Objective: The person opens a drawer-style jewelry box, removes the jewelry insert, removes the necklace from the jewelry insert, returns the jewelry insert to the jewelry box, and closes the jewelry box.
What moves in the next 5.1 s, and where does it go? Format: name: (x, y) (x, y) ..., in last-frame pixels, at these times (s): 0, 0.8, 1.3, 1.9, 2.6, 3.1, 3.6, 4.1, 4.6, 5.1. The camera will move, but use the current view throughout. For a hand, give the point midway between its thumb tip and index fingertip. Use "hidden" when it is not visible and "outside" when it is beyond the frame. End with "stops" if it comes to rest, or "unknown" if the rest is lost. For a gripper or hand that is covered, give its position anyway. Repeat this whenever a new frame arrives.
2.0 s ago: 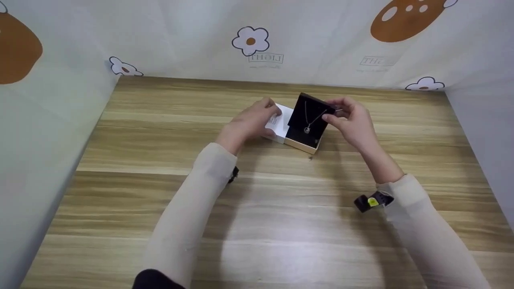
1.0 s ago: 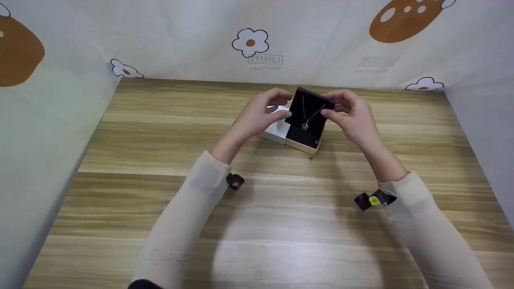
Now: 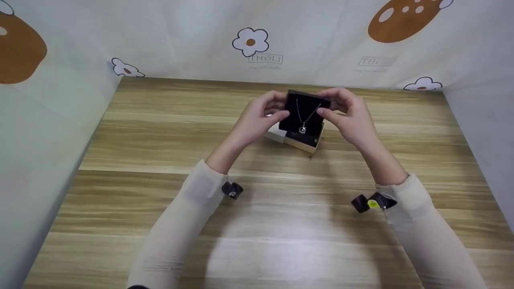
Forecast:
black foam jewelry insert: (305, 112) (302, 111) (297, 104) stops
right hand: (315, 105) (324, 99) (317, 109) (307, 117) (299, 124) (300, 126) (304, 122) (304, 126) (302, 129) (298, 128)

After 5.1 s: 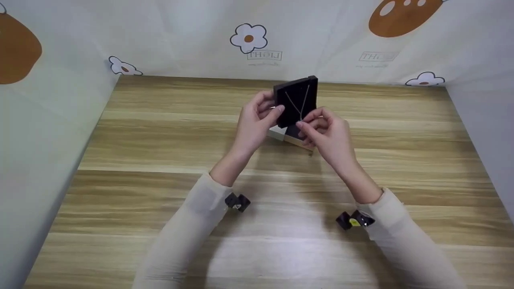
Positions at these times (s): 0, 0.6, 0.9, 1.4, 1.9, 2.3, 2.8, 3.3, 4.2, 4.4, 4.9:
black foam jewelry insert: (296, 101) (295, 104) (295, 104) (296, 104) (298, 105) (299, 106) (298, 107) (298, 107) (298, 108) (298, 109) (299, 112)
thin chain pendant necklace: (300, 111) (303, 114) (301, 116) (301, 115) (303, 117) (304, 120) stops
left hand: (280, 104) (280, 106) (280, 106) (281, 106) (284, 107) (287, 108) (288, 109) (290, 110) (293, 114) (294, 115) (294, 118)
right hand: (298, 126) (303, 128) (299, 130) (307, 113) (303, 106) (299, 105) (299, 106) (300, 107) (299, 108) stops

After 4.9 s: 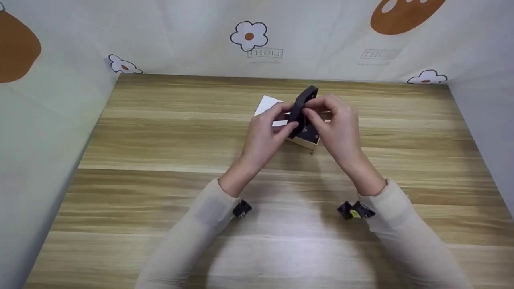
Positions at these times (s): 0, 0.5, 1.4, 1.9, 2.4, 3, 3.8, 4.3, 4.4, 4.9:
black foam jewelry insert: (300, 111) (300, 113) (301, 116) (301, 118) (301, 120) (299, 123) stops
left hand: (295, 116) (296, 119) (295, 121) (295, 122) (294, 124) (292, 125) stops
right hand: (302, 109) (305, 112) (307, 113) (307, 114) (307, 114) (306, 115) (304, 118) (300, 119) (301, 119) (299, 123)

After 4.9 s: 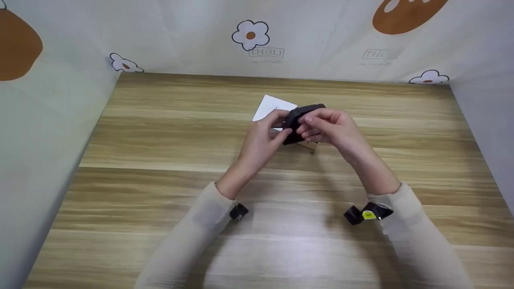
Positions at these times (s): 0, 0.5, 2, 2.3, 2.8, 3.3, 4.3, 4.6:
thin chain pendant necklace: (302, 122) (303, 123) (303, 138) (301, 138) (302, 137) (302, 138) (305, 138) (306, 137)
left hand: (289, 125) (291, 124) (283, 118) (280, 117) (280, 118) (281, 120) (283, 123) (283, 124)

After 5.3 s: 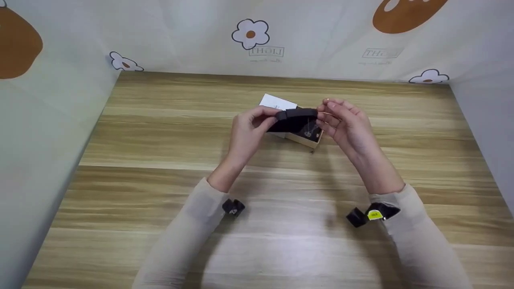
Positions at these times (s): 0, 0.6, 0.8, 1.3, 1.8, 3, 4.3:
right hand: (323, 106) (321, 113) (318, 115) (313, 118) (311, 118) (303, 121) (307, 120)

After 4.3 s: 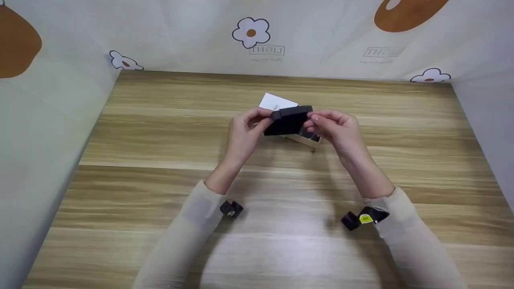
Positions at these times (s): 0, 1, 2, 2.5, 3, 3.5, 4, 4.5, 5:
thin chain pendant necklace: (311, 132) (313, 131) (316, 129) (318, 127) (320, 126) (322, 121) (324, 120) (329, 117) (334, 116)
right hand: (308, 119) (312, 116) (315, 111) (319, 107) (324, 105) (328, 104) (331, 104) (337, 101) (343, 99)

